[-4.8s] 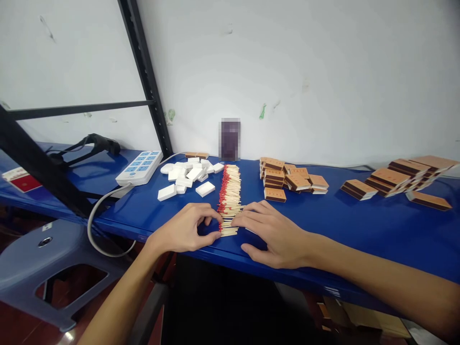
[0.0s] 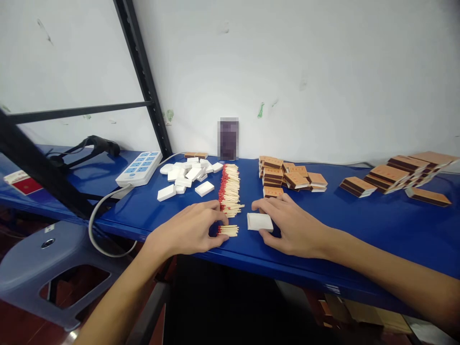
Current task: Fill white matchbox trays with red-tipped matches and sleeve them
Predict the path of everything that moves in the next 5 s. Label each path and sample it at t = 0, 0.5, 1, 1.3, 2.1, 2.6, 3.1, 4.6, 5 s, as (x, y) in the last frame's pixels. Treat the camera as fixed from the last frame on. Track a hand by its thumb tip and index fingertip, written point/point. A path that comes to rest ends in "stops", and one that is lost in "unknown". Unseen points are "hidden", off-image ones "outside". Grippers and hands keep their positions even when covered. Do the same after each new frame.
white matchbox tray: (259, 221) (261, 230) (261, 230) (260, 230) (262, 230) (262, 230) (262, 228) (259, 231) (257, 231)
small bunch of red-tipped matches: (228, 230) (231, 231) (231, 231) (231, 231) (233, 228) (238, 225) (258, 227) (257, 232) (255, 233)
left hand: (227, 236)/(227, 229) (223, 238)/(224, 231) (224, 236)/(223, 233) (223, 236)/(224, 233) (224, 233)/(228, 230) (228, 229)/(230, 226) (249, 232)/(248, 228) (258, 241)/(249, 236) (239, 227)/(237, 221)
right hand: (263, 228)/(253, 214) (264, 243)/(249, 219) (265, 243)/(251, 219) (264, 242)/(250, 218) (264, 242)/(252, 218) (264, 244)/(252, 215) (259, 242)/(261, 211) (262, 231)/(268, 237) (259, 241)/(261, 229)

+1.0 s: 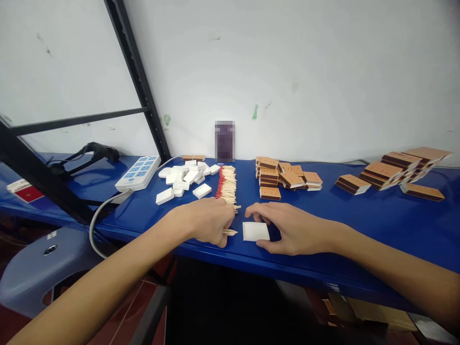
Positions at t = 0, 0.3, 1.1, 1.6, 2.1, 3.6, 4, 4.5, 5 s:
small bunch of red-tipped matches: (228, 232) (228, 233) (230, 230) (234, 226) (255, 228) (253, 233) stops
left hand: (222, 238)/(221, 234) (221, 237)/(221, 235) (221, 234)/(225, 231) (225, 231)/(227, 228) (246, 233)/(244, 229) (254, 241)/(246, 237) (236, 228)/(233, 223) (220, 220)/(222, 222) (220, 220)/(222, 219)
right hand: (261, 243)/(247, 220) (260, 242)/(246, 219) (260, 242)/(248, 219) (260, 244)/(248, 216) (255, 242)/(257, 211) (258, 232)/(265, 237) (256, 242)/(258, 230) (256, 241)/(254, 229) (257, 240)/(254, 229)

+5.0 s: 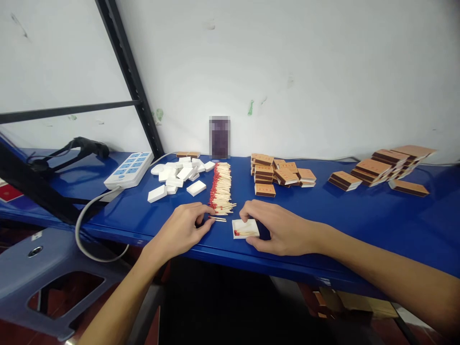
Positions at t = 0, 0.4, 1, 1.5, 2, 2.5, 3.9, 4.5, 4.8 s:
left hand: (214, 218)/(216, 217) (212, 220)/(215, 220) (213, 222)/(211, 224) (211, 228)/(216, 221) stops
right hand: (251, 238)/(248, 227) (249, 239)/(236, 223) (236, 251)/(219, 222) (236, 249)/(220, 221) (235, 249)/(217, 220) (236, 245)/(223, 222) (237, 240)/(229, 225) (236, 239)/(222, 220) (236, 240)/(222, 220)

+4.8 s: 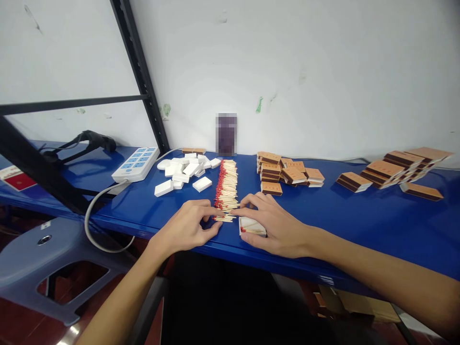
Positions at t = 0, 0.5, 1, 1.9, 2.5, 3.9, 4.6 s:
left hand: (220, 223)/(228, 218) (219, 222)/(226, 218) (218, 223)/(222, 221) (210, 218)/(219, 217) (213, 221)/(220, 219) (217, 218)/(220, 220) (208, 209)/(217, 213)
right hand: (241, 235)/(228, 215) (241, 233)/(235, 219) (244, 231)/(236, 216) (243, 240)/(230, 221) (245, 238)/(232, 222) (246, 241)/(232, 218) (243, 250)/(226, 223)

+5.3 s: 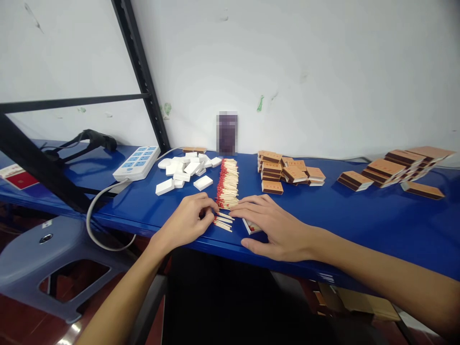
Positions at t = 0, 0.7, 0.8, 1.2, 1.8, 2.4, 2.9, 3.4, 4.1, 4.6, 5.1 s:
right hand: (242, 244)/(229, 218) (242, 242)/(226, 217) (242, 242)/(228, 218) (242, 244)/(228, 218) (244, 255)/(222, 230) (242, 247)/(226, 228) (243, 249)/(226, 229) (242, 245)/(226, 223) (242, 245)/(227, 222) (241, 244)/(226, 220) (241, 241)/(229, 215)

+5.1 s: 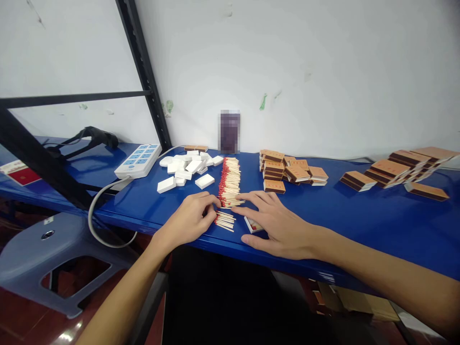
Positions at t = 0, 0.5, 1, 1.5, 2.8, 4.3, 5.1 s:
left hand: (212, 207)/(223, 210) (213, 207)/(223, 211) (213, 211)/(220, 214) (220, 227)/(222, 218) (221, 221)/(217, 220) (221, 220)/(215, 223) (221, 218)/(214, 222)
right hand: (242, 239)/(230, 213) (242, 239)/(231, 213) (244, 237)/(233, 215) (262, 229)/(243, 213) (228, 222)/(226, 227) (231, 220)/(225, 225) (233, 219)/(227, 222)

